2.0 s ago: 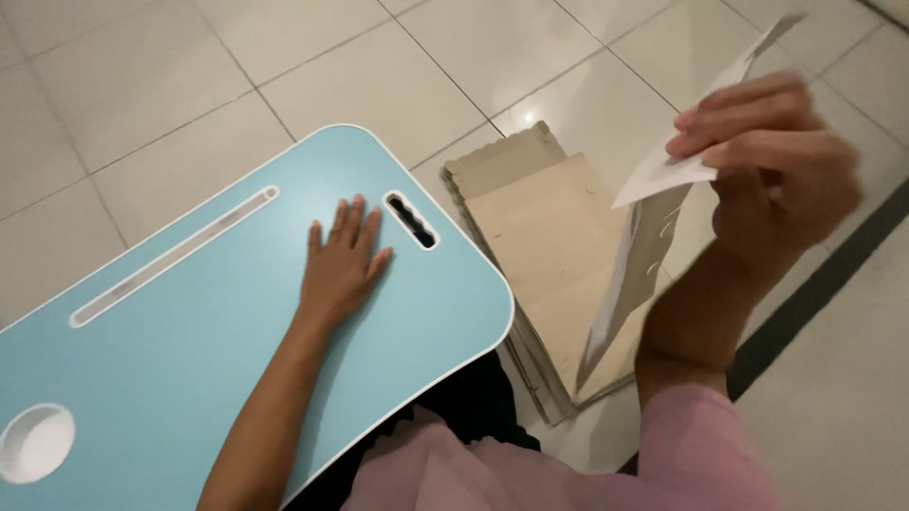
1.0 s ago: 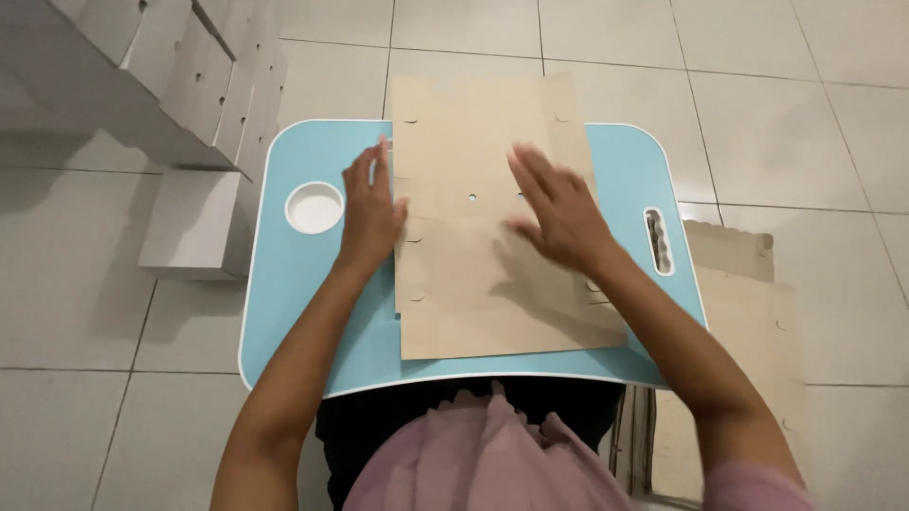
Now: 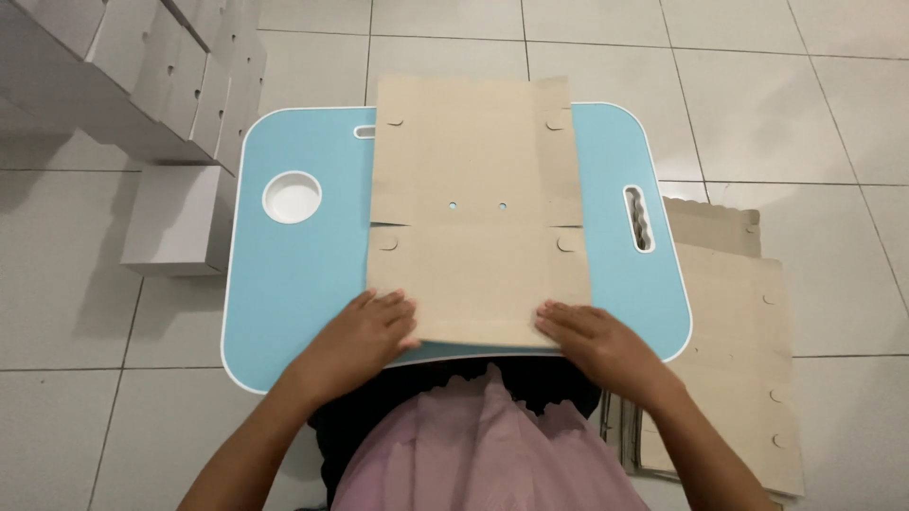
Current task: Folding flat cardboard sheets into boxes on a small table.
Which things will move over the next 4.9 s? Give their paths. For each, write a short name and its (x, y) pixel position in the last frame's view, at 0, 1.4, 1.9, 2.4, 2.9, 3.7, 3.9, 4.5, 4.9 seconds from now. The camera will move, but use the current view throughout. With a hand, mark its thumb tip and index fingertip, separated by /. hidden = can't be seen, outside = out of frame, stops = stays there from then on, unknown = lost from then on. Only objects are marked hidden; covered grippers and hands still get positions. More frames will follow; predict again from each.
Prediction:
brown and white cardboard box blank: (477, 216) (477, 211) (480, 243) (480, 202) (479, 195) (472, 193) (476, 205) stops
left hand: (415, 344)/(412, 321) (458, 381)/(462, 290) (384, 369)/(401, 340) (391, 184)/(363, 133) (490, 243)/(486, 201) (498, 256)/(486, 199) (497, 256)/(484, 197) (458, 187)/(435, 150) (452, 188)/(435, 151)
right hand: (556, 343)/(536, 318) (474, 378)/(485, 292) (577, 355)/(565, 341) (572, 181)/(583, 153) (498, 217)/(490, 194) (488, 114)/(490, 97) (485, 143)/(499, 146) (518, 159)/(517, 147) (501, 174)/(505, 146)

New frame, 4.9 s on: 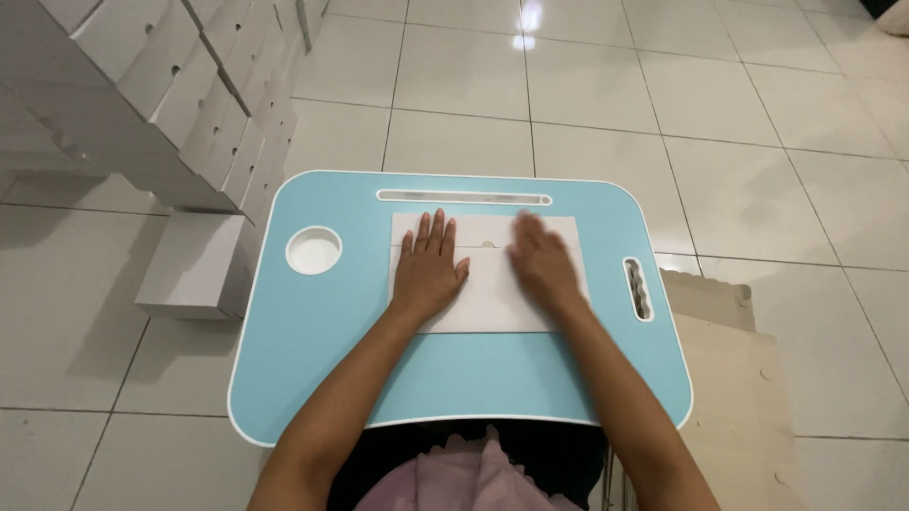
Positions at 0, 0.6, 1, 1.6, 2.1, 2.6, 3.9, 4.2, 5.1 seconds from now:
left hand: (466, 258)/(452, 224) (476, 251)/(470, 218) (444, 240)/(435, 210) (524, 268)/(521, 234) (451, 243)/(441, 211) (449, 243)/(439, 212) (460, 255)/(455, 222) (446, 249)/(436, 218) (463, 263)/(460, 231)
right hand: (512, 248)/(516, 222) (541, 240)/(555, 220) (450, 263)/(453, 234) (536, 238)/(552, 218) (486, 256)/(486, 229) (523, 242)/(535, 217) (536, 243)/(543, 218) (474, 267)/(480, 236) (496, 258)/(503, 229)

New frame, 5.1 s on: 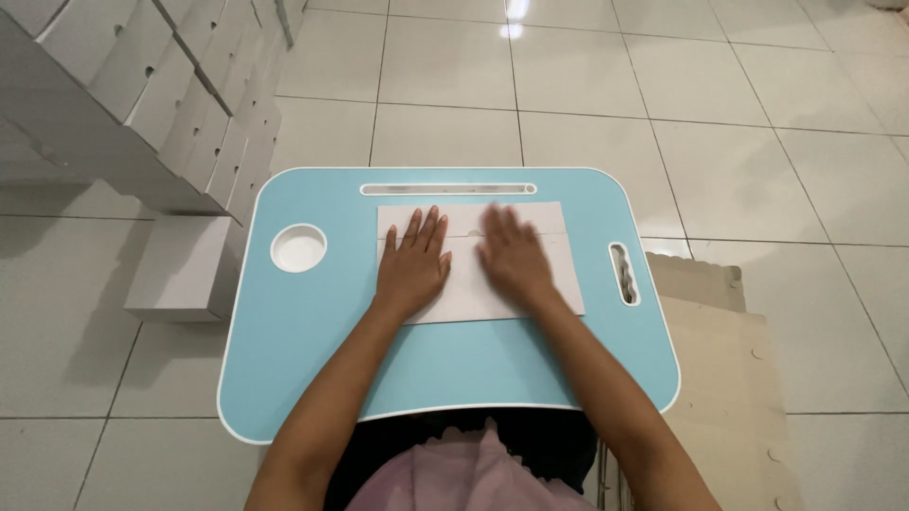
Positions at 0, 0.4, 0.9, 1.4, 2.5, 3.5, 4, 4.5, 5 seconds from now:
brown and white cardboard box blank: (477, 263) (475, 257) (475, 257) (475, 264) (465, 267) (466, 252) (458, 250) (452, 249) (451, 246)
left hand: (447, 253)/(443, 221) (447, 245)/(442, 214) (459, 251)/(449, 213) (445, 314)/(446, 312) (389, 368)/(383, 316) (440, 368)/(477, 337) (444, 372)/(445, 324) (486, 380)/(475, 326) (487, 378)/(475, 325)
right hand: (480, 246)/(487, 217) (496, 225)/(503, 224) (478, 225)/(508, 227) (529, 316)/(532, 313) (553, 359)/(548, 317) (516, 364)/(508, 334) (525, 341)/(515, 322) (605, 275)/(600, 253) (526, 233)/(518, 211)

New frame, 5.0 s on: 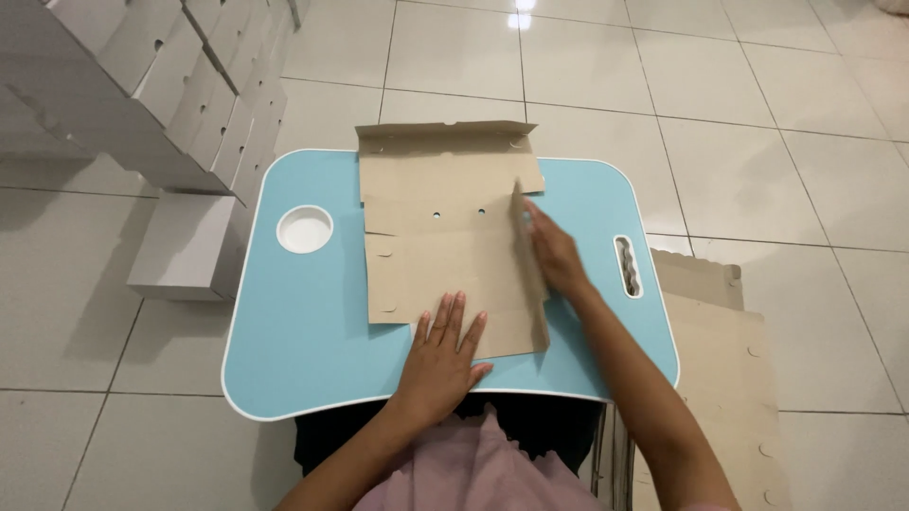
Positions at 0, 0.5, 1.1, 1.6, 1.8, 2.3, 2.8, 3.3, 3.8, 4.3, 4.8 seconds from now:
brown and white cardboard box blank: (459, 234) (451, 239) (466, 239) (462, 260) (461, 265) (467, 262) (469, 264) stops
left hand: (491, 365)/(480, 313) (327, 281)/(326, 236) (463, 240)/(455, 209) (498, 252)/(498, 226) (496, 266)/(501, 238) (502, 267)/(505, 241) (509, 271)/(511, 243) (354, 181)/(355, 151) (429, 172)/(428, 146) (421, 170)/(418, 140) (438, 287)/(431, 248)
right hand: (534, 224)/(526, 202) (474, 255)/(493, 221) (478, 255)/(496, 221) (509, 208)/(509, 194) (484, 191)/(489, 164) (576, 182)/(565, 160) (522, 158)/(525, 139) (480, 180)/(502, 159) (480, 181)/(500, 159) (530, 172)/(527, 151) (501, 298)/(519, 261)

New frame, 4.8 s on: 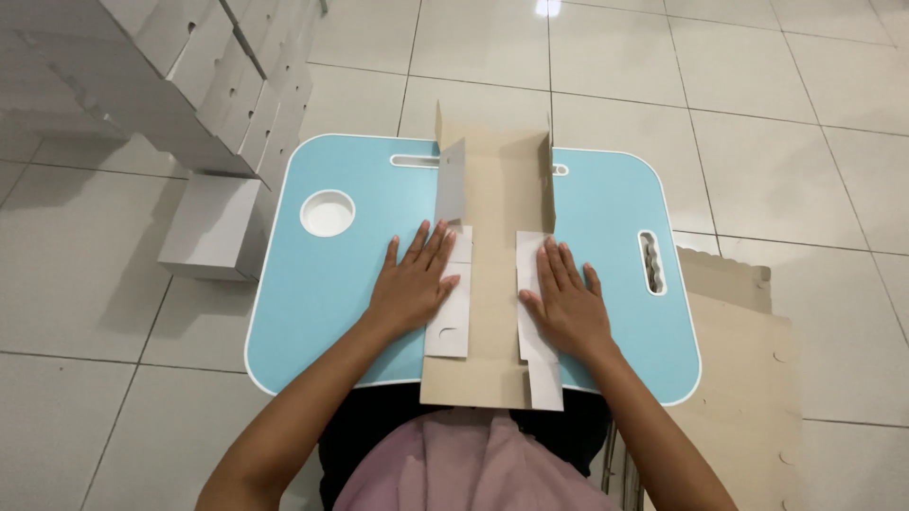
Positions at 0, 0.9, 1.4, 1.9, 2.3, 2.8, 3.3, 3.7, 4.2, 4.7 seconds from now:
brown and white cardboard box blank: (494, 258) (495, 245) (495, 245) (495, 242) (493, 226) (465, 197) (465, 198) (467, 202) (496, 211) (517, 211)
left hand: (457, 277)/(451, 238) (456, 340)/(451, 292) (436, 372)/(441, 343) (421, 313)/(422, 303) (493, 334)/(493, 300) (490, 298)/(492, 278) (490, 296)/(491, 273) (497, 297)/(496, 275) (460, 266)/(457, 261) (471, 296)/(476, 267)
right hand: (520, 290)/(540, 253) (516, 365)/(532, 316) (544, 379)/(539, 351) (565, 319)/(575, 340) (548, 302)/(556, 324) (523, 285)/(515, 270) (519, 278)/(522, 243) (516, 279)/(521, 254) (562, 270)/(561, 295) (542, 297)/(554, 285)

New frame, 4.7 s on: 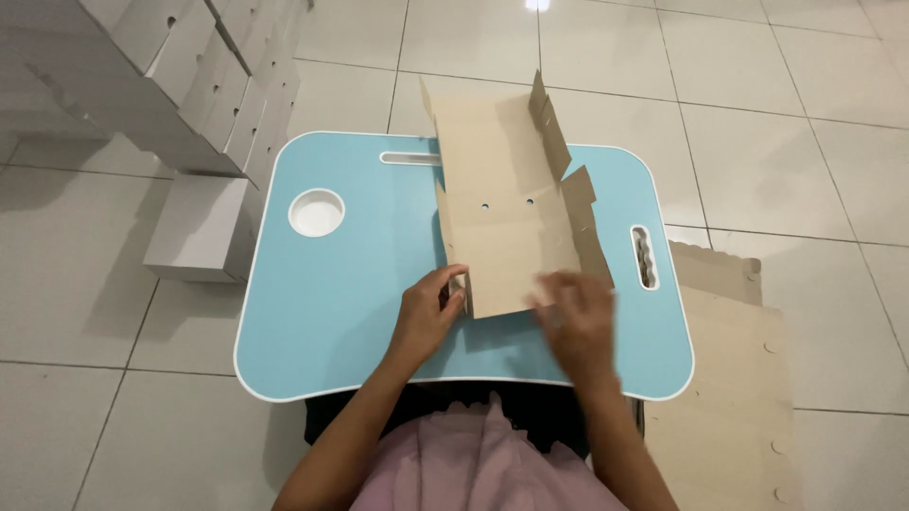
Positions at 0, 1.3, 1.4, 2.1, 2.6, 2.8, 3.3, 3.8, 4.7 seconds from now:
brown and white cardboard box blank: (508, 209) (505, 212) (500, 210) (471, 196) (473, 194) (473, 195) (471, 199) (474, 200) (481, 199)
left hand: (463, 294)/(467, 265) (470, 285)/(451, 257) (460, 293)/(440, 252) (565, 183)/(550, 172) (517, 201)/(527, 187) (518, 207)/(529, 204) (520, 217)/(531, 207) (508, 227)/(524, 206) (417, 212)/(420, 201)
right hand: (534, 294)/(545, 282) (469, 317)/(462, 302) (462, 320)/(454, 306) (531, 221)/(538, 238) (557, 208)/(553, 222) (557, 210)/(556, 221) (547, 213)/(542, 223) (535, 210)/(545, 197) (422, 159)/(411, 172)

